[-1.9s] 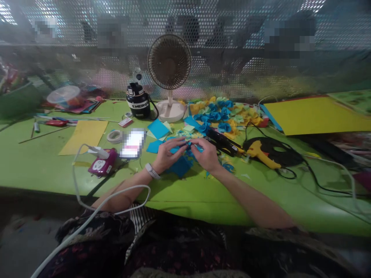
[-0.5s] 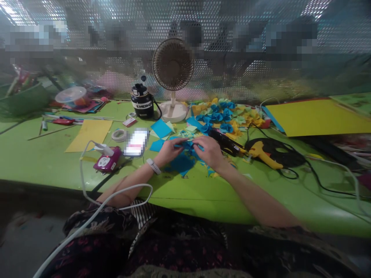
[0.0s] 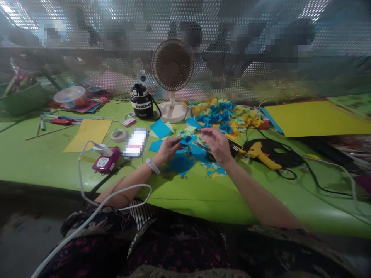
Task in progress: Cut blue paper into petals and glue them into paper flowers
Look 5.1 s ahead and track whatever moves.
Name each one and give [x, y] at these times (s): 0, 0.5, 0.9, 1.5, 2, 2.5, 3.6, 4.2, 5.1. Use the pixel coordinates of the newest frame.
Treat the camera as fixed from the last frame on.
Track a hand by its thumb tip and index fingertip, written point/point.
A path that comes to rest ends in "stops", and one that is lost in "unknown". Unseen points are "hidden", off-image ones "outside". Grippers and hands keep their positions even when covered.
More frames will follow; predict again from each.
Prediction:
right hand: [201, 137]/[198, 133] [198, 138]/[197, 137] [198, 141]/[196, 139] stops

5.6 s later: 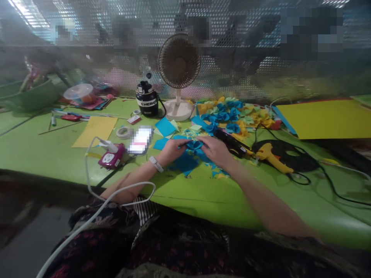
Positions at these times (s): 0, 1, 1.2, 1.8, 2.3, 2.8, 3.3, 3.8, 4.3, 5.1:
blue paper flower: [194, 145] [195, 146] [195, 146] [194, 149] [192, 155] [194, 144] [193, 144] [192, 145] [194, 145] [201, 136]
left hand: [186, 147]/[193, 144] [188, 149]/[189, 146] [189, 150]/[188, 148] [189, 156]/[193, 144] [197, 164]/[193, 138] [190, 145]/[194, 139] [189, 145]/[189, 148] [186, 145]/[188, 149] [187, 148]/[193, 142] [171, 138]/[175, 133]
right hand: [201, 146]/[193, 141] [198, 149]/[196, 152] [197, 150]/[198, 154] [196, 152]/[192, 152] [182, 164]/[183, 141] [197, 145]/[199, 151] [197, 146]/[196, 145] [198, 148]/[192, 144] [198, 146]/[195, 143] [207, 140]/[204, 137]

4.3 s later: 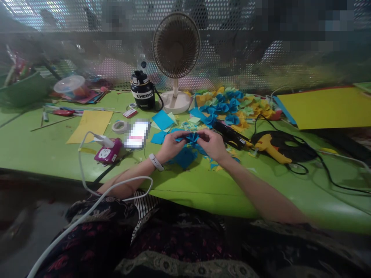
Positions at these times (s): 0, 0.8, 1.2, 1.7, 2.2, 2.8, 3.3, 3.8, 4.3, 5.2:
blue paper flower: [192, 138] [200, 129] [197, 131] [188, 137] [196, 132] stops
black-handled scissors: hidden hidden hidden hidden hidden [215, 145] [225, 150] [205, 134] [200, 144] [202, 146]
small blue paper piece: hidden [168, 129] [172, 129] [180, 136] [187, 130] [186, 129] [183, 128] [180, 123] [185, 128] [187, 129]
left hand: [185, 141]/[192, 134] [169, 131]/[174, 126] [172, 132]/[176, 131] [182, 140]/[189, 130] [190, 132]/[185, 136] [189, 135]/[184, 132] [188, 132]/[183, 133] [186, 127]/[178, 131] [193, 132]/[184, 136] [195, 136]/[185, 139]
right hand: [196, 139]/[194, 136] [206, 133]/[203, 129] [203, 134]/[199, 129] [192, 141]/[192, 141] [201, 137]/[201, 137] [217, 150]/[219, 146] [234, 154]/[234, 150] [204, 142]/[208, 145] [196, 151]/[202, 154] [198, 152]/[203, 153]

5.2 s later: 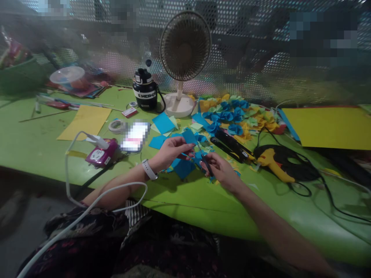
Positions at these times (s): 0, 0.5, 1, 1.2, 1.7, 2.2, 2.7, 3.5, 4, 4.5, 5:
small blue paper piece: [189, 137] [189, 137] [189, 136] [189, 137] [189, 137] [188, 137] [188, 137] [188, 141] [189, 142] stops
left hand: [196, 145]/[186, 147] [195, 145]/[186, 147] [196, 145]/[186, 147] [196, 145]/[186, 147] [196, 146]/[186, 147] [195, 145]/[186, 147] [196, 145]/[186, 147] [190, 136]/[183, 143] [192, 138]/[183, 145] [192, 139]/[184, 145] [189, 138]/[191, 131]

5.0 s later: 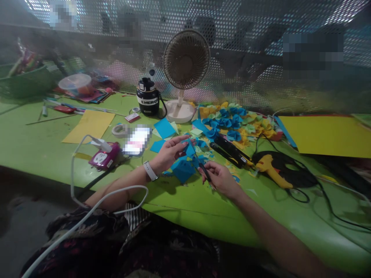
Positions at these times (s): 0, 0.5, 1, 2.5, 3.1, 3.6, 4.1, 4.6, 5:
blue paper flower: [201, 144] [201, 144] [201, 144] [201, 155] [199, 156] [194, 150] stops
black-handled scissors: [201, 164] [202, 166] [215, 157] [231, 184] stops
small blue paper piece: [190, 149] [190, 150] [183, 147] [185, 154] [183, 151] [184, 149] [181, 148] [182, 149] [183, 146]
left hand: [189, 143]/[191, 137] [189, 144]/[191, 138] [180, 147]/[182, 147] [193, 156]/[193, 157] [194, 155]/[193, 153] [188, 142]/[187, 144] [185, 139]/[184, 140] [188, 143]/[187, 144] [187, 141]/[186, 141]
right hand: [195, 171]/[203, 174] [195, 170]/[202, 174] [211, 161]/[216, 163] [202, 150]/[204, 152] [202, 145]/[205, 147] [192, 153]/[195, 149] [199, 152]/[199, 149] [201, 154]/[197, 151] [201, 155]/[197, 153]

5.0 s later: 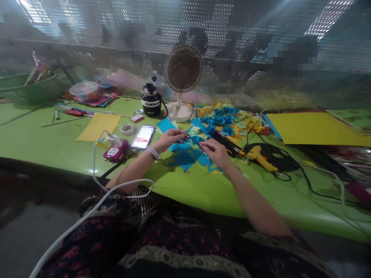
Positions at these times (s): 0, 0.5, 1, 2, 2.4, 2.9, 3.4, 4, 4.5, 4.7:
small blue paper piece: [185, 140] [189, 144] [195, 144] [196, 145] [196, 145] [198, 145] [197, 146] [197, 146] [195, 143] [196, 143]
left hand: [188, 135]/[187, 136] [191, 137]/[187, 142] [194, 144]/[193, 144] [195, 144]/[192, 146] [195, 144]/[192, 145] [195, 145]/[193, 144] [195, 144]/[193, 145] [194, 146]/[193, 146] [194, 141]/[189, 144] [195, 142]/[191, 143]
right hand: [200, 146]/[197, 145] [196, 148]/[195, 145] [198, 146]/[195, 146] [198, 148]/[193, 147] [197, 148]/[194, 150] [199, 146]/[198, 154] [199, 147]/[198, 155] [198, 148]/[194, 154] [197, 148]/[197, 147] [198, 147]/[197, 147]

